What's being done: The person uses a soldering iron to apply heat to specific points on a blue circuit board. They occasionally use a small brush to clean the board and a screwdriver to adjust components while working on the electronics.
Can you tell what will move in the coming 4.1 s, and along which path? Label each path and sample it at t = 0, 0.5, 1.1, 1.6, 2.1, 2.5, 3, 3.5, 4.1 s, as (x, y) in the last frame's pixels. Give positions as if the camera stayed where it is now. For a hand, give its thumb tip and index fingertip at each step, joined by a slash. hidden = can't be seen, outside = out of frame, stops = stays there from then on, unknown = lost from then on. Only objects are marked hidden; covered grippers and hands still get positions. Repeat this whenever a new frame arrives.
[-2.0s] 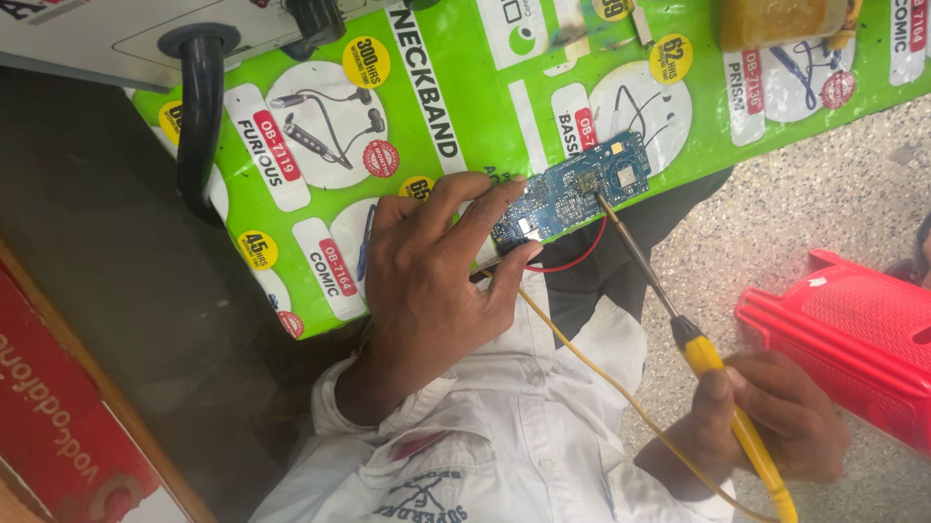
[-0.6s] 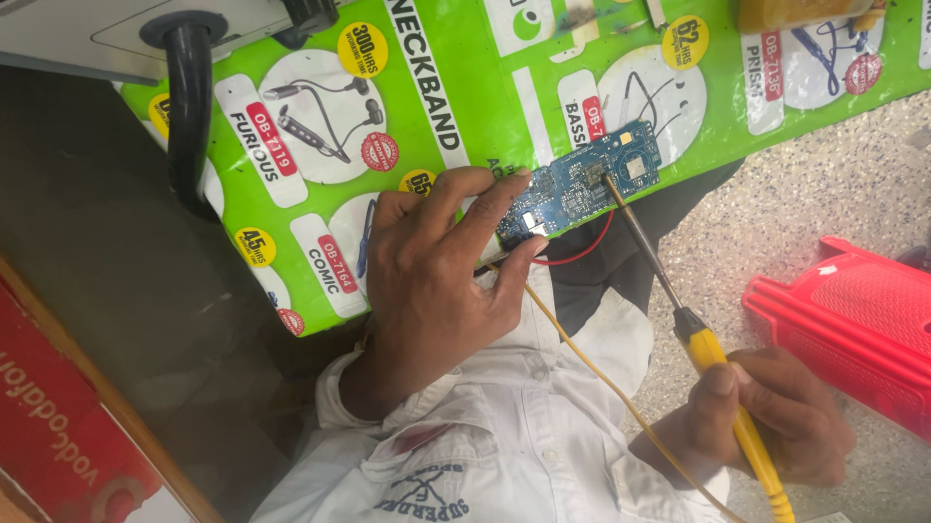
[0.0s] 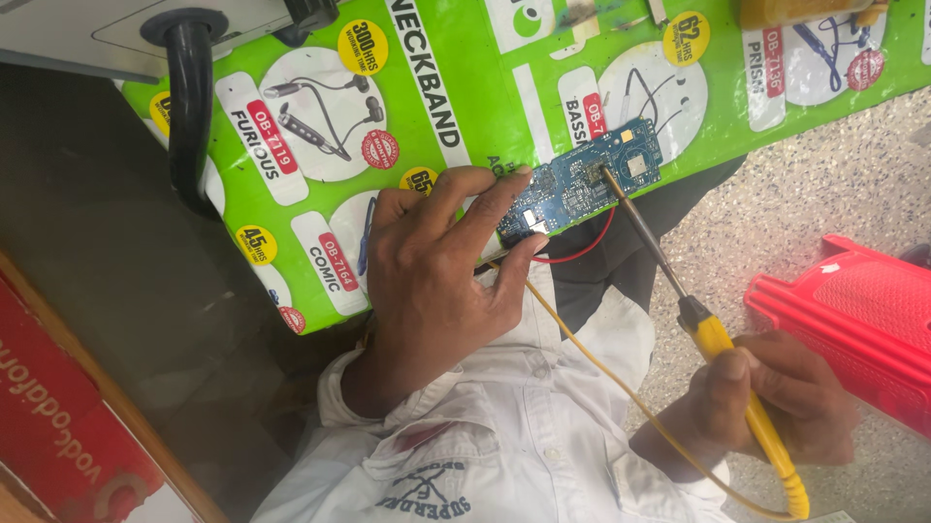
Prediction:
right hand: (737, 359)/(756, 374) (743, 357)/(758, 366) (732, 357)/(752, 366) (731, 352)/(750, 361) (742, 358)/(750, 363) (745, 373)/(764, 379) (718, 359)/(739, 369) (716, 360)/(734, 370) (716, 352)/(734, 365)

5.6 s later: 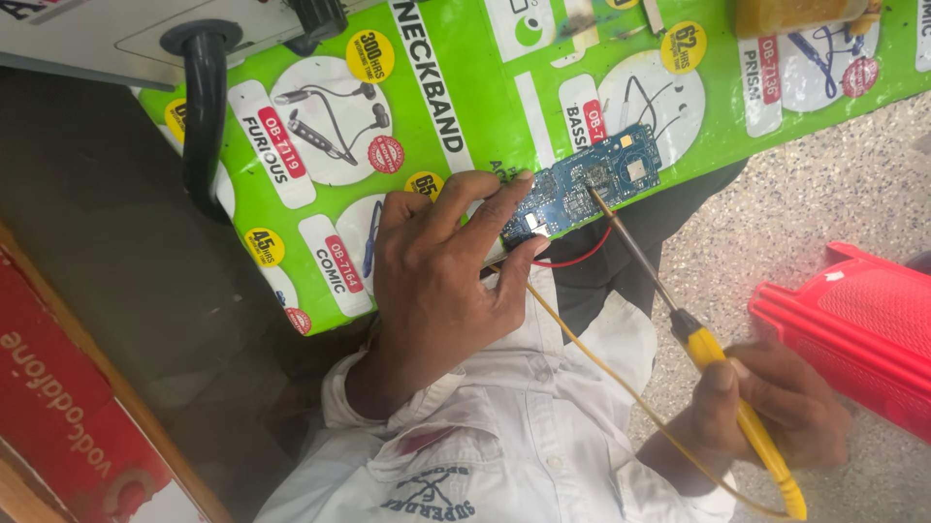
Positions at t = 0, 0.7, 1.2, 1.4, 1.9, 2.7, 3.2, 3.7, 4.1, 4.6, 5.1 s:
yellow-handled soldering iron: (697, 340) (691, 338) (697, 327) (697, 331) (694, 331) (695, 330) (701, 326) (695, 323) (663, 339) (697, 332) (801, 357)
right hand: (717, 366)/(742, 372) (713, 368)/(736, 372) (719, 356)/(744, 364) (722, 358)/(741, 367) (714, 364)/(735, 372) (720, 367)/(732, 369) (730, 359)/(747, 366) (716, 355)/(733, 366) (675, 366)/(701, 377) (746, 335)/(790, 359) (838, 464)/(792, 404)

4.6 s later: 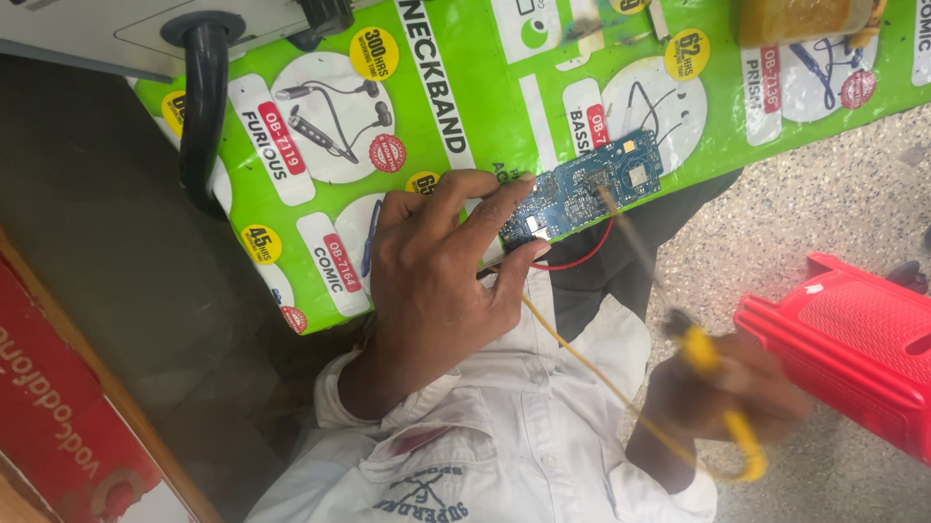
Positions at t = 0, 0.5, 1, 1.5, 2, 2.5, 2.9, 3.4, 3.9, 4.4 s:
yellow-handled soldering iron: (689, 337) (790, 363) (667, 332) (669, 335) (666, 339) (800, 320) (612, 229) (542, 238) (400, 144) (497, 147)
thin red and black hand tool: (653, 7) (653, 7) (653, 7) (653, 7) (653, 7) (653, 7) (653, 7) (653, 7) (653, 7) (816, 31)
left hand: (538, 253)/(527, 183) (539, 258)/(529, 190) (535, 257)/(527, 183) (537, 258)/(529, 185) (536, 255)/(529, 182) (537, 253)/(508, 152) (624, 380)/(597, 301) (566, 313)/(559, 291) (493, 204)/(427, 160) (533, 228)/(472, 149)
right hand: (737, 340)/(780, 365) (825, 468)/(781, 409) (690, 348)/(692, 356) (704, 347)/(697, 357) (704, 356)/(694, 370) (741, 327)/(748, 332) (575, 274)/(589, 258) (643, 240)/(690, 264) outside (722, 39)/(738, 7)

